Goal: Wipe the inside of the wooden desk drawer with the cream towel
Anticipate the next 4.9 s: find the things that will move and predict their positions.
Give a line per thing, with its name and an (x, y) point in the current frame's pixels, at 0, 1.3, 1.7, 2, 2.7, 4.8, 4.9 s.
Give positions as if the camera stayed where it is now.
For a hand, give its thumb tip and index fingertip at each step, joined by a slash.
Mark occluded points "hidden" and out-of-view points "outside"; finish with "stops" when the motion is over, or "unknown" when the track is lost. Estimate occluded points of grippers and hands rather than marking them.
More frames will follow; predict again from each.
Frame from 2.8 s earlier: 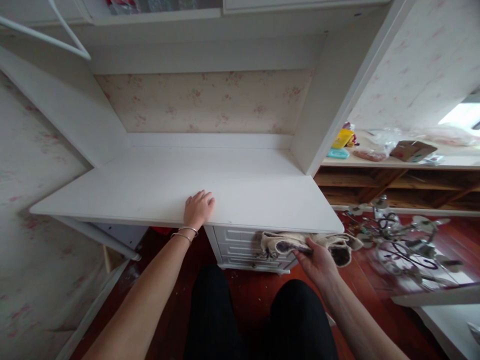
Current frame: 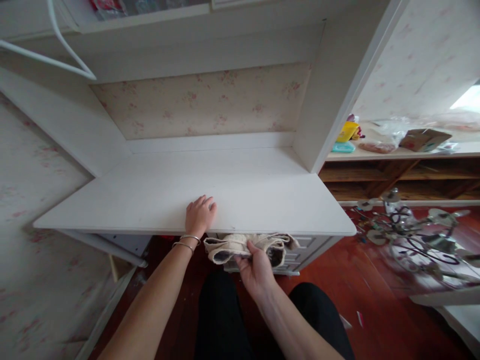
cream patterned towel: (249, 248) (314, 250) (291, 277) (259, 183) (238, 189) stops
right hand: (247, 240)/(247, 233) (305, 244)/(304, 236) (294, 260)/(291, 244) (261, 179)/(259, 166) (270, 199)/(270, 195) (265, 192)/(268, 194) (262, 192)/(263, 194)

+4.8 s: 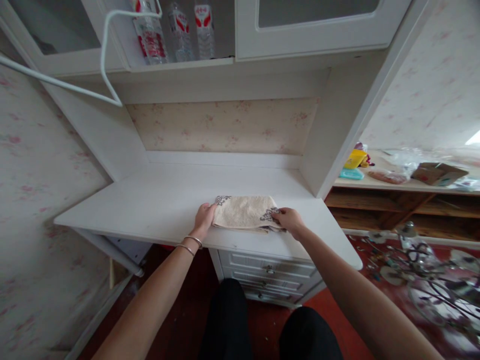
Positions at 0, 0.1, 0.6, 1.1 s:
right hand: (270, 213)/(272, 215) (267, 213)/(267, 214) (259, 220)/(260, 208) (259, 225)/(256, 218)

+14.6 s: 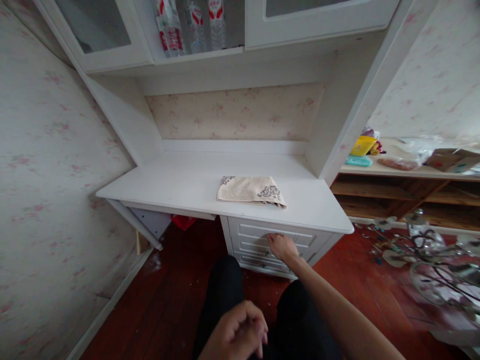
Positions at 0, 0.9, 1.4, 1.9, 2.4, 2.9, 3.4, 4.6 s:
cream patterned towel: (251, 190) (255, 192) (248, 203) (251, 209) (276, 237) (288, 250) (288, 260) hidden
white-fronted wooden desk drawer: (273, 238) (274, 276) (278, 278) (285, 280) stops
left hand: (258, 303)/(259, 322) (256, 192)/(247, 183) (250, 194)/(245, 196) (262, 200)/(259, 191) (274, 228)/(268, 202) (270, 231)/(272, 225) (274, 249)/(273, 236) unknown
right hand: (269, 237)/(269, 243) (271, 336)/(267, 337) unknown

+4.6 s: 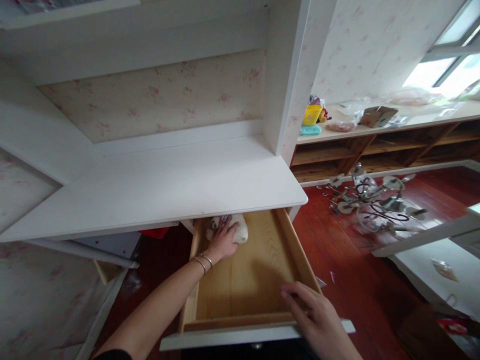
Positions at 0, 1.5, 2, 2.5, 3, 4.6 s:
cream patterned towel: hidden (259, 272) (223, 265) (220, 233) (216, 233) hidden

